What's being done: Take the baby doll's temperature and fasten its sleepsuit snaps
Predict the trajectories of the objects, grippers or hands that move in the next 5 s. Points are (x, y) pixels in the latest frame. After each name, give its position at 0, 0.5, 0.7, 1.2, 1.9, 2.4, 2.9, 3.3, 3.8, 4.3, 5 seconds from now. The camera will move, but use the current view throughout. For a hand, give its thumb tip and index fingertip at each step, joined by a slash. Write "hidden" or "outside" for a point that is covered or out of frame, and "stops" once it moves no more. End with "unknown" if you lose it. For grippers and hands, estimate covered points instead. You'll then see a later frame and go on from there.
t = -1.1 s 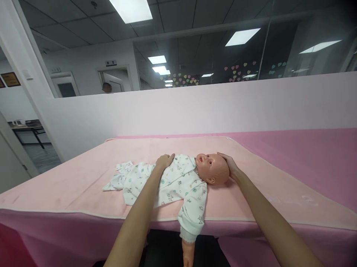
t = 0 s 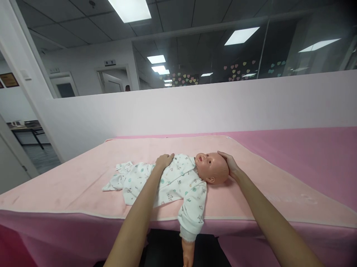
glass thermometer with blue end: hidden hidden hidden hidden hidden hidden hidden hidden (189, 159) (190, 169) (226, 190)
left hand: (174, 154)/(172, 161) (184, 157)/(185, 158) (189, 159)/(186, 163) (188, 161)/(189, 160) (189, 162)/(188, 163) (180, 155)/(179, 158) (180, 159)/(184, 155) (179, 155)/(181, 157) (183, 156)/(183, 157) (189, 165)/(190, 163) (189, 163)/(189, 163)
right hand: (217, 153)/(210, 156) (216, 153)/(210, 157) (216, 153)/(209, 157) (216, 153)/(210, 157) (217, 154)/(211, 158) (218, 153)/(216, 155) (187, 161)/(187, 163) (187, 161)/(185, 164) (199, 156)/(196, 160) (208, 169)/(205, 168) (233, 179)/(231, 178)

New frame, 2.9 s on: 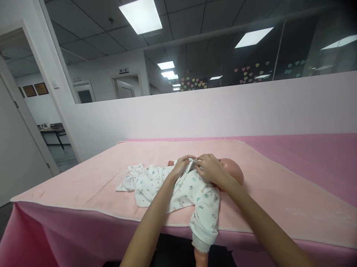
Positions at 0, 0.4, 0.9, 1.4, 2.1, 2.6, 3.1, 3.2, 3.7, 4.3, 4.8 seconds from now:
glass thermometer with blue end: hidden hidden (201, 163) (204, 173) (241, 198) stops
left hand: (191, 162)/(195, 159) (190, 159)/(192, 161) (194, 159)/(195, 161) (201, 170)/(202, 168) (200, 167)/(201, 167) (193, 165)/(197, 163) (195, 162)/(196, 163) (195, 162)/(196, 163) (194, 161)/(193, 159) (194, 166)/(194, 163) (194, 164)/(193, 162)
right hand: (198, 165)/(198, 167) (198, 165)/(196, 167) (212, 161)/(209, 164) (223, 175)/(219, 173) (250, 187)/(247, 185) (193, 169)/(188, 168) (195, 176)/(188, 173) (195, 176)/(188, 173) (196, 175)/(187, 168) stops

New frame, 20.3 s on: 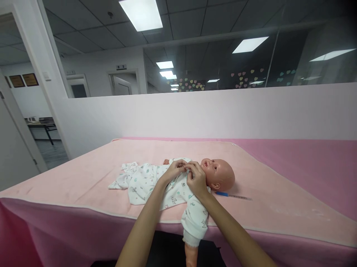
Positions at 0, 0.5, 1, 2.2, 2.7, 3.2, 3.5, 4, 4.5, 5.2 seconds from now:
left hand: (187, 171)/(189, 167) (188, 171)/(188, 167) (179, 169)/(180, 169) (177, 176)/(177, 174) (175, 177)/(178, 175) (175, 177)/(175, 180) (168, 173)/(167, 183) (160, 172)/(160, 185) (163, 182)/(166, 180) (164, 181)/(166, 182)
right hand: (192, 173)/(184, 169) (193, 173)/(184, 167) (192, 172)/(184, 167) (182, 173)/(180, 174) (182, 173)/(179, 175) (183, 174)/(181, 176) (183, 173)/(181, 176) (170, 181)/(167, 182) (167, 182)/(167, 182) (171, 178)/(170, 181)

